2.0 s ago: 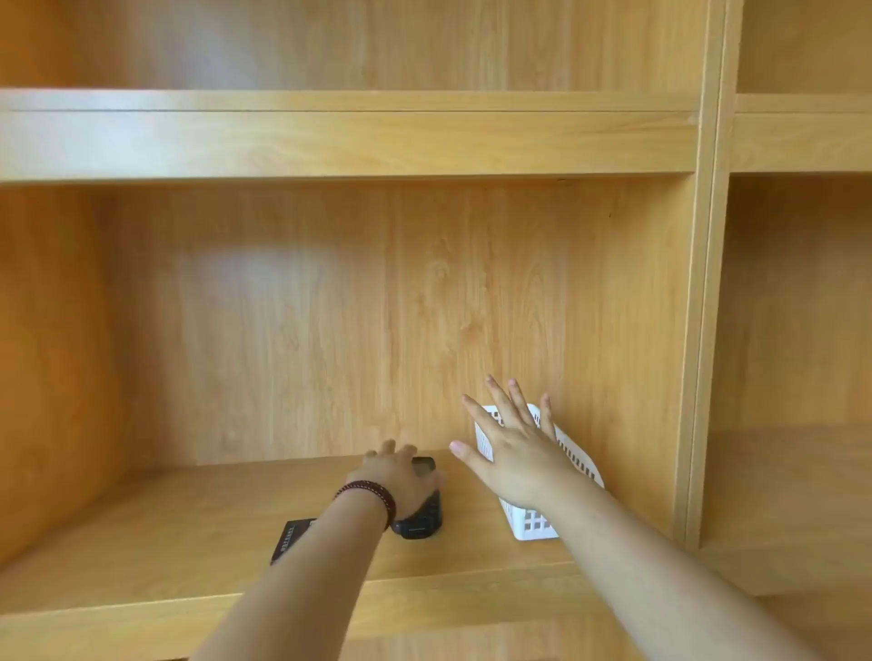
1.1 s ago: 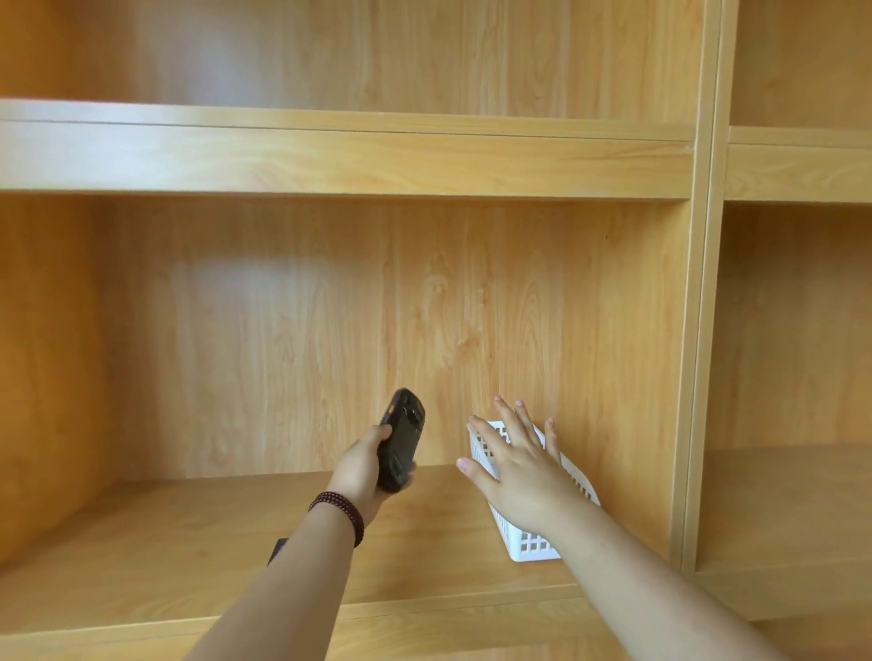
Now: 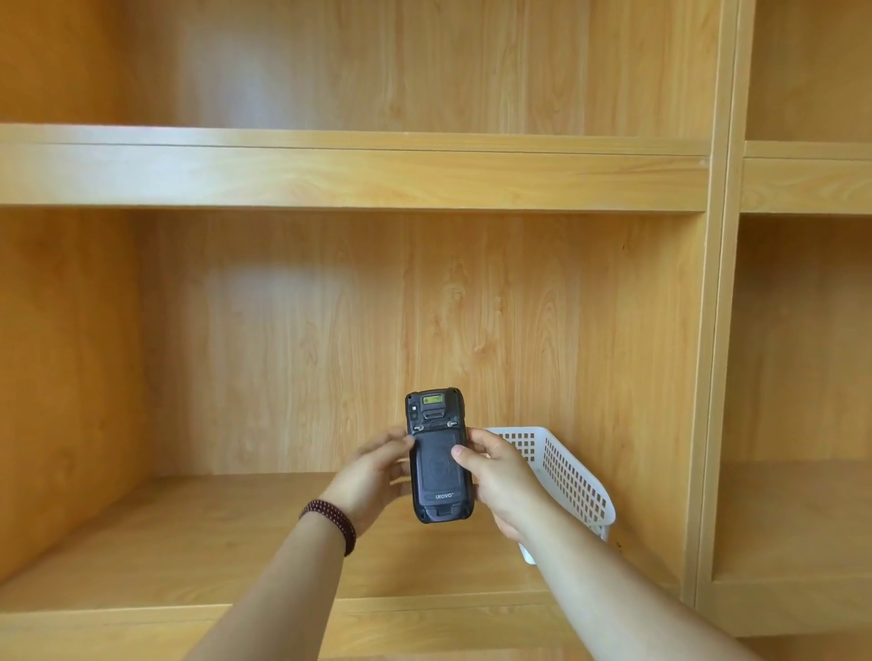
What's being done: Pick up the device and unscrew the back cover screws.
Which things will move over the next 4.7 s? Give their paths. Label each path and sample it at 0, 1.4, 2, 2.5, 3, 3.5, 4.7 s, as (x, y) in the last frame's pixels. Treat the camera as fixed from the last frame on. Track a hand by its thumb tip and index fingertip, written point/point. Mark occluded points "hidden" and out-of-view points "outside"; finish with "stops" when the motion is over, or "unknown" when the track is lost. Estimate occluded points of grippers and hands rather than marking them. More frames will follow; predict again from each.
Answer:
left hand: (419, 442)/(429, 439) (414, 428)/(418, 430) (411, 428)/(415, 427) (414, 428)/(416, 430) (414, 427)/(416, 427) (410, 423)/(415, 426) (418, 426)/(419, 425)

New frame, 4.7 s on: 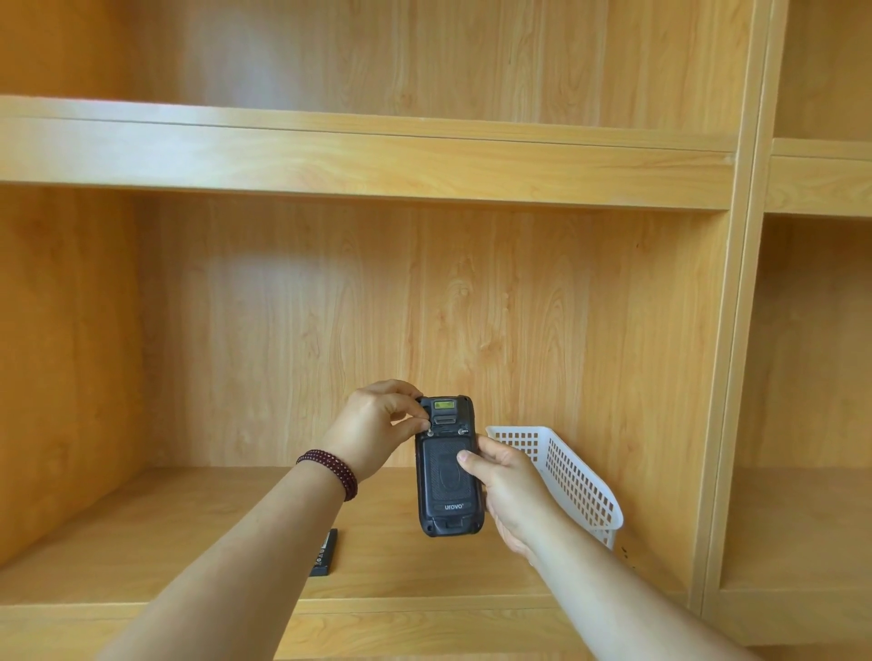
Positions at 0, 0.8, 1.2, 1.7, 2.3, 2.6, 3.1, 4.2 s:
black handheld scanner: (448, 466) (450, 470) (443, 463) (434, 473) (437, 475) (438, 486) (438, 476) (442, 464)
black back cover: (450, 477) (451, 480) (444, 474) (434, 485) (437, 487) (438, 497) (439, 487) (446, 477)
left hand: (425, 423)/(426, 422) (425, 424)/(426, 425) (422, 410)/(423, 393) (419, 418)/(421, 402) (420, 420)/(424, 406) (424, 426)/(429, 412) (423, 419)/(426, 405) (425, 414)/(425, 391)
right hand: (458, 456)/(442, 441) (458, 459)/(444, 445) (454, 453)/(438, 438) (458, 438)/(452, 442) (462, 447)/(466, 447) (469, 437)/(470, 435) (467, 448)/(470, 446) (462, 432)/(460, 445)

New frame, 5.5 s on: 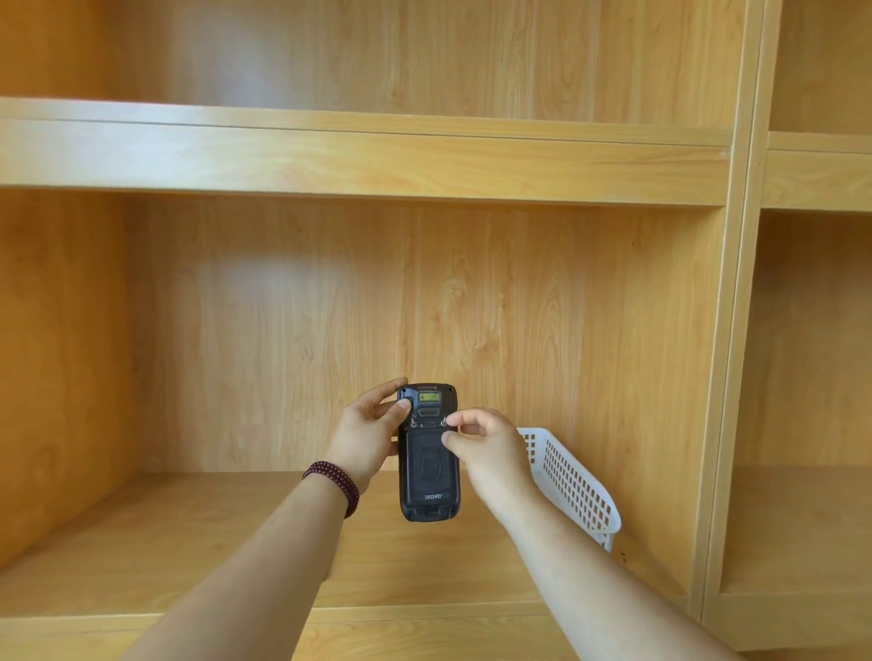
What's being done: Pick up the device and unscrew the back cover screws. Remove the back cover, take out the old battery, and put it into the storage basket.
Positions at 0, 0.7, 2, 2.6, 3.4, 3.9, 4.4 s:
black handheld scanner: (429, 452) (425, 459) (422, 460) (399, 465) (408, 465) stops
black back cover: (431, 466) (425, 466) (454, 407) (449, 509) (464, 553) stops
black battery with red label: hidden hidden (425, 472) (400, 478) (410, 477) stops
left hand: (406, 402)/(408, 379) (409, 406)/(411, 386) (402, 410)/(403, 392) (381, 416)/(382, 398) (389, 414)/(391, 395) (390, 414)/(394, 396) (394, 416)/(398, 397)
right hand: (443, 434)/(443, 423) (404, 456)/(426, 421) (437, 419)/(453, 401) (460, 527)/(463, 527) (453, 440)/(455, 441) (404, 510)/(396, 462) (422, 508)/(394, 474)

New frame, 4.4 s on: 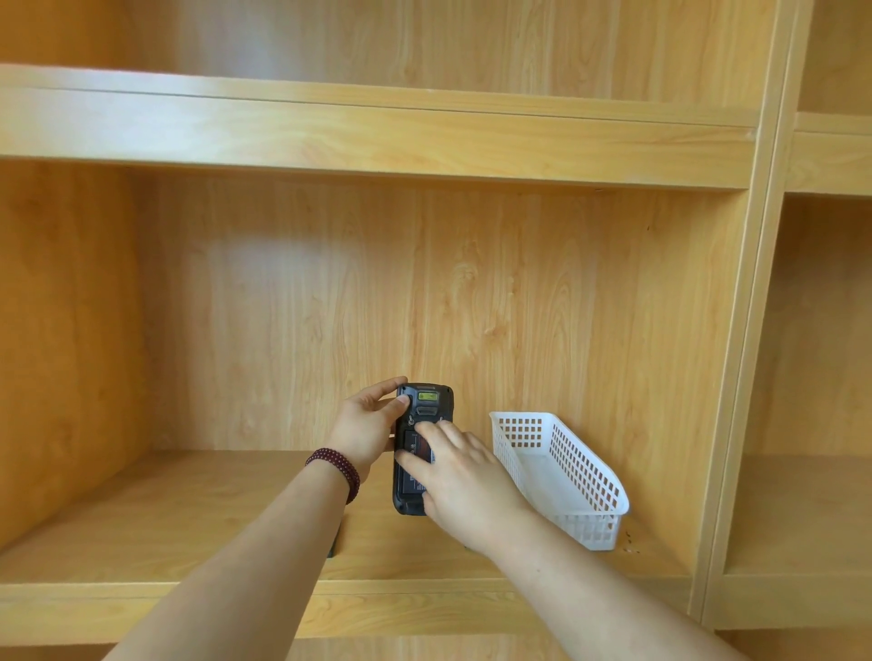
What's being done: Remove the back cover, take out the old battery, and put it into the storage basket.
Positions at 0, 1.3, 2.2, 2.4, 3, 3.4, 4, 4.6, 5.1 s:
black handheld scanner: (422, 448) (423, 451) (426, 455) (425, 452) (421, 454) (425, 462) (426, 473) (427, 464) (429, 460)
black battery with red label: (422, 462) (423, 465) (423, 475) (421, 472) (454, 455) (540, 443) (537, 487) (543, 494) hidden
left hand: (406, 398)/(410, 379) (408, 401)/(413, 383) (408, 404)/(412, 386) (409, 403)/(414, 385) (404, 406)/(408, 388) (409, 411)/(413, 395) (412, 420)/(416, 404) (411, 413)/(414, 396) (409, 408)/(413, 391)
right hand: (433, 487)/(406, 454) (433, 488)/(412, 451) (426, 498)/(412, 434) (404, 494)/(413, 424) (449, 471)/(425, 419) (546, 465)/(533, 419) (547, 508)/(520, 468) (547, 434)/(528, 416) (447, 415)/(439, 414)

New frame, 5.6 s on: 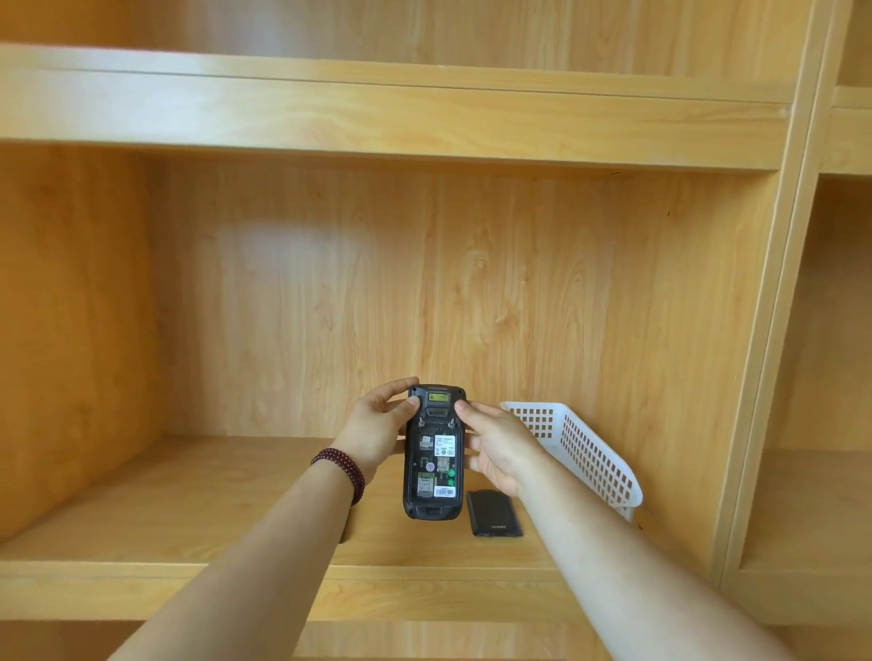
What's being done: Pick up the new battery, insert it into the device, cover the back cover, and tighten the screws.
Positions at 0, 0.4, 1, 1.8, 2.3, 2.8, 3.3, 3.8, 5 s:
black handheld scanner: (435, 452) (438, 459) (437, 465) (446, 450) (446, 451) (447, 452) (450, 442) (454, 430) (450, 428)
black battery with red label: hidden (325, 520) (332, 525) (424, 475) (446, 463) (450, 460) (448, 450) (452, 443) (450, 441)
left hand: (418, 399)/(422, 382) (356, 473)/(331, 481) (349, 521)/(326, 514) (419, 477)/(408, 470) (444, 460)/(431, 465) (446, 463)/(435, 469) (447, 448)/(428, 454) (453, 439)/(417, 415) (444, 456)/(439, 426)
right hand: (451, 406)/(439, 408) (453, 413)/(442, 415) (452, 419)/(443, 421) (463, 405)/(456, 409) (462, 404)/(455, 407) (464, 403)/(454, 408) (467, 396)/(458, 399) (471, 384)/(461, 386) (447, 427)/(454, 383)

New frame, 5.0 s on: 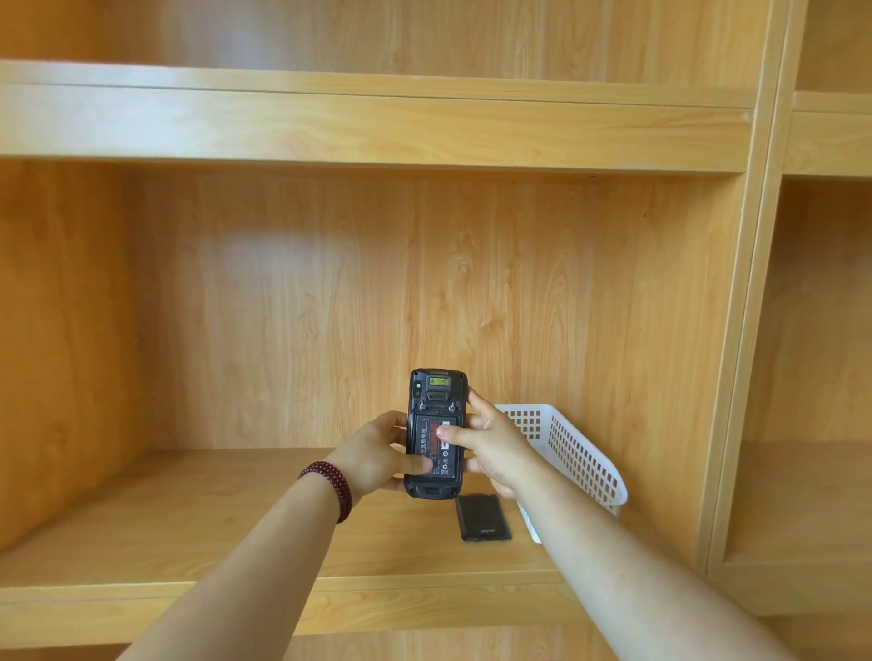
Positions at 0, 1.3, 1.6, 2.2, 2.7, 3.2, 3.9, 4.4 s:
black handheld scanner: (436, 433) (418, 455) stops
black back cover: (482, 518) (482, 518) (482, 518) (474, 514) (475, 412) (420, 452) (424, 468) (422, 468)
black battery with red label: (436, 447) (419, 467) (420, 470) (423, 476) (418, 472) hidden hidden hidden
left hand: (430, 462)/(425, 432) (397, 409)/(404, 406) (398, 412)/(403, 409) (399, 417)/(406, 414) (394, 414)/(401, 409) (398, 409)/(406, 406) stops
right hand: (434, 433)/(439, 388) (481, 495)/(464, 458) (486, 536)/(474, 491) (475, 542)/(463, 479) (479, 415)/(464, 373) (426, 448)/(408, 411) (427, 461)/(410, 430) (426, 458)/(410, 426)

